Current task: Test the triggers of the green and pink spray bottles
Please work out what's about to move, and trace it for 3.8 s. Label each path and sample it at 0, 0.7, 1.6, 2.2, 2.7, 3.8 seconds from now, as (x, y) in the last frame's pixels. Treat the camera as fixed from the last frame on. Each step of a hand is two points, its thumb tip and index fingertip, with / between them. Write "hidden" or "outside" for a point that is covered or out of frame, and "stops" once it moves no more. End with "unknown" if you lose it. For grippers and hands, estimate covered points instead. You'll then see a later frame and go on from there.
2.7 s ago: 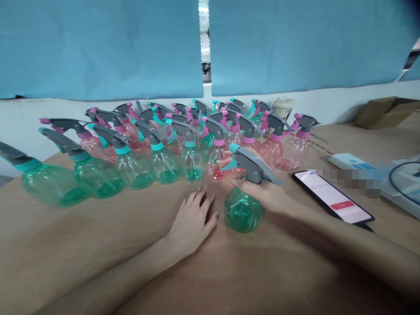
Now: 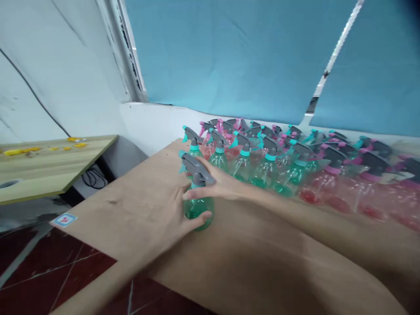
green spray bottle with gray and teal trigger: (198, 201) (171, 161) (173, 155) stops
green spray bottle with gray and teal trigger: (195, 151) (193, 161) (204, 187) (335, 243) (375, 241) (377, 236)
left hand: (207, 210)/(197, 183) (178, 163)/(168, 152) (202, 201)/(191, 176) (366, 291)/(334, 222) (391, 281)/(365, 219) (349, 259)/(337, 221)
right hand: (190, 193)/(185, 162) (186, 139)/(198, 128) (198, 161)/(207, 169) (352, 231)/(345, 202) (409, 215)/outside (388, 209)/(393, 207)

